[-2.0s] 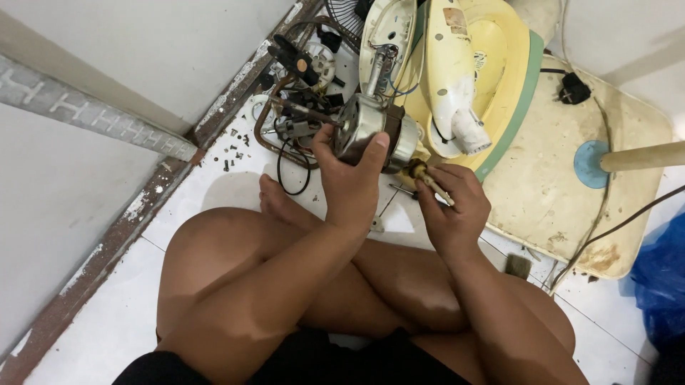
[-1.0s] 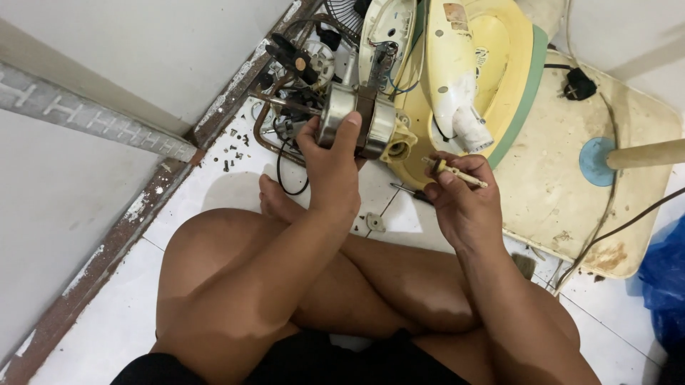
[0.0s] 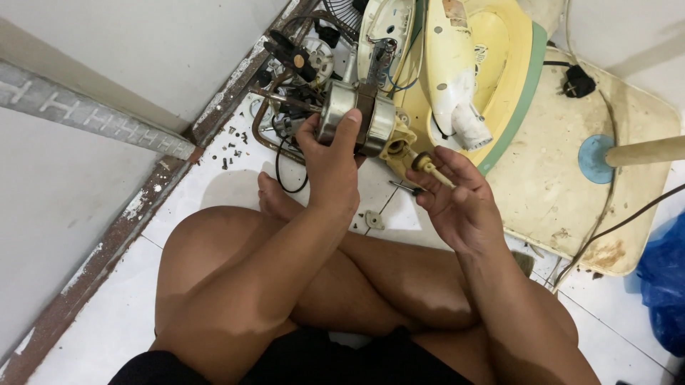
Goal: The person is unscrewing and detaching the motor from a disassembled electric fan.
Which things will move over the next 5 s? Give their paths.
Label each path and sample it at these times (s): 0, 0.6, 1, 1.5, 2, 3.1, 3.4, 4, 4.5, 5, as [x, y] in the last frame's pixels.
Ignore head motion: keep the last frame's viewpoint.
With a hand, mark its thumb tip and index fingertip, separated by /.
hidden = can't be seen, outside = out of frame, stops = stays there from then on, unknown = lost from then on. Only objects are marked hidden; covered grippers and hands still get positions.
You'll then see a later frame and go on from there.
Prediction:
silver metal fan motor: [360, 120] [371, 117] [371, 118] [375, 119] [371, 123] [363, 127] [363, 125] [366, 129] stops
cream plastic gear shaft: [432, 171] [409, 176] [409, 176] [410, 176] [410, 165] [417, 178] [414, 184] [416, 176] [412, 171] [410, 168]
left hand: [355, 110]/[318, 114] [369, 120]/[321, 108] [374, 121]/[323, 109] [377, 125]/[326, 109] [373, 126]/[320, 116] [362, 120]/[322, 119] [363, 119]/[321, 119] [366, 119]/[326, 120] [376, 127]/[332, 124] [371, 126]/[326, 121]
right hand: [456, 192]/[439, 147] [404, 201]/[417, 168] [402, 199]/[418, 167] [398, 194]/[413, 171] [413, 175]/[415, 168] [409, 177]/[418, 175] [401, 180]/[413, 177] [404, 170]/[416, 165] [402, 164]/[415, 161] [406, 166]/[415, 167]

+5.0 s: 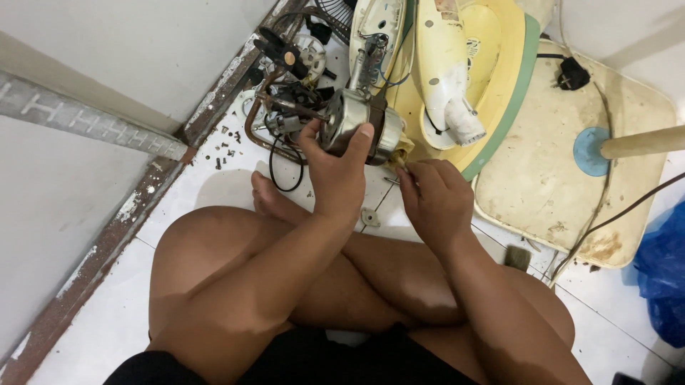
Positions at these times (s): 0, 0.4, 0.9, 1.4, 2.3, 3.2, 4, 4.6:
left hand: [362, 124]/[317, 120] [361, 123]/[319, 121] [366, 126]/[322, 122] [365, 127]/[321, 122] [367, 129]/[319, 121] [367, 130]/[321, 122] [354, 117]/[323, 126] [359, 119]/[335, 132]
right hand: [399, 164]/[408, 165] [397, 165]/[407, 164] [394, 168]/[410, 157] [399, 163]/[413, 165] [388, 174]/[419, 182] [397, 170]/[417, 183] [398, 177]/[414, 153] [397, 176]/[424, 161]

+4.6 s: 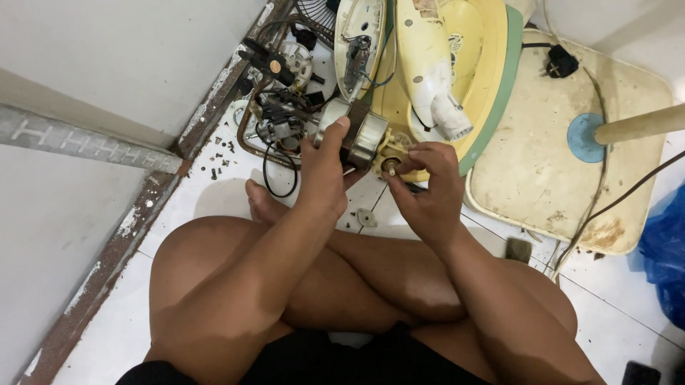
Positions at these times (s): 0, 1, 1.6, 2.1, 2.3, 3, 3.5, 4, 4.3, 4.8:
silver metal fan motor: [352, 133] [355, 134] [354, 131] [353, 132] [357, 134] [355, 132] [357, 132] [358, 133] [358, 133] [321, 103]
cream plastic gear shaft: [391, 168] [394, 170] [393, 168] [393, 168] [393, 170] [394, 169] [393, 170] [395, 169] [395, 169] [369, 136]
left hand: [344, 117]/[324, 131] [349, 118]/[328, 129] [347, 116]/[324, 128] [348, 118]/[322, 128] [351, 117]/[326, 128] [350, 118]/[327, 128] [351, 118]/[328, 127] [350, 118]/[328, 128] [350, 117]/[328, 128] [305, 90]/[289, 101]
right hand: [385, 171]/[409, 155] [379, 172]/[415, 151] [388, 169]/[410, 149] [385, 171]/[414, 143] [385, 172]/[395, 154] [383, 167]/[392, 165] [382, 171]/[392, 165] [389, 190]/[401, 149] [379, 198]/[384, 149] [373, 218]/[379, 201]

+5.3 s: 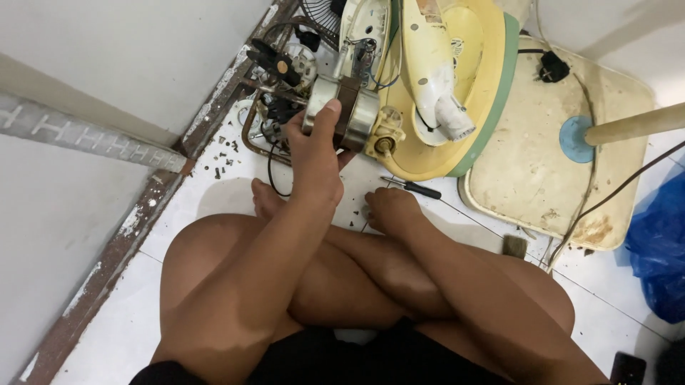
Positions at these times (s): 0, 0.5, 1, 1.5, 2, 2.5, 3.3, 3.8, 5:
silver metal fan motor: [344, 113] [344, 115] [358, 129] [360, 131] [361, 130] [359, 128] [357, 127] stops
cream plastic gear shaft: [385, 149] [382, 149] [392, 162] hidden hidden hidden hidden hidden hidden
small white gearbox cover: [388, 193] [403, 171] [401, 173] [397, 166] [398, 164] [394, 162] [392, 160] stops
left hand: [334, 100]/[311, 108] [336, 103]/[312, 112] [356, 113]/[325, 119] [362, 113]/[326, 120] [362, 114]/[328, 119] [360, 113]/[327, 119] [356, 111]/[322, 117] [355, 111]/[324, 117] [352, 106]/[322, 114]
right hand: [375, 220]/[374, 203] [403, 185]/[411, 170] [405, 178]/[410, 162] [403, 172]/[413, 159] [403, 172]/[413, 149] [390, 173]/[406, 145] [387, 172]/[405, 143] [387, 171]/[407, 142] [403, 175]/[415, 138]

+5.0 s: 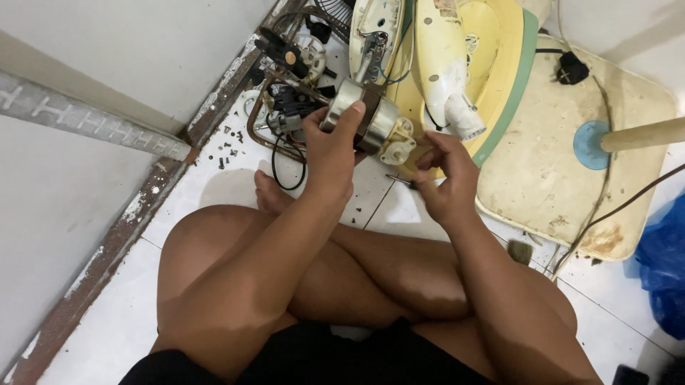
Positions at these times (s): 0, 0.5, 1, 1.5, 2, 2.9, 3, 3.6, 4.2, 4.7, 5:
silver metal fan motor: [363, 117] [355, 107] [353, 111] [367, 119] [375, 124] [378, 122] [374, 126] [364, 122] [354, 113] [349, 115] [359, 117]
small white gearbox cover: [397, 152] [397, 141] [393, 147] [402, 155] [406, 160] [412, 155] [407, 160] [402, 153] [392, 148] [386, 147] [400, 144]
left hand: [363, 99]/[332, 107] [349, 90]/[320, 102] [347, 95]/[320, 106] [366, 104]/[328, 106] [377, 112]/[331, 104] [381, 122]/[334, 107] [373, 119]/[330, 109] [363, 107]/[324, 110] [350, 98]/[315, 104] [344, 104]/[310, 107] [357, 107]/[316, 110]
right hand: [411, 172]/[425, 134] [370, 211]/[367, 202] [372, 214]/[369, 205] [420, 162]/[419, 156] [422, 163]/[423, 163] [424, 159]/[426, 152] [422, 159]/[426, 152] [443, 143]/[434, 139] [358, 226]/[358, 224] [370, 193]/[367, 181] [397, 170]/[399, 162]

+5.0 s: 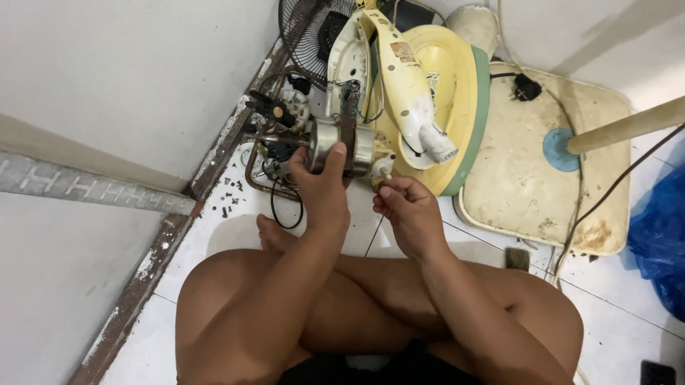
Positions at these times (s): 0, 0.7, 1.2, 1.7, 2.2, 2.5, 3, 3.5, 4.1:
silver metal fan motor: [342, 149] [351, 151] [351, 150] [346, 149] [336, 136] [331, 143] [340, 152] [325, 146] [321, 146]
small white gearbox cover: [382, 167] [392, 166] [391, 165] [387, 166] [392, 146] [381, 143] [388, 154] [373, 144] [370, 144]
black-handled screwdriver: [411, 203] [411, 203] [411, 203] [411, 203] [411, 203] [411, 203] [392, 213] [442, 148] [425, 159]
left hand: [339, 141]/[304, 148] [349, 148]/[312, 152] [351, 149]/[313, 152] [345, 145]/[310, 149] [323, 141]/[314, 133] [310, 135]/[302, 141] [320, 135]/[315, 140] [304, 134]/[293, 134] [309, 134]/[292, 126]
right hand: [383, 190]/[384, 183] [381, 183]/[383, 181] [381, 178]/[396, 169] [383, 181]/[395, 167] [421, 186]/[424, 178] [419, 222]/[422, 203] [409, 219]/[412, 224] [455, 178]/[450, 164] [433, 183]/[430, 167]

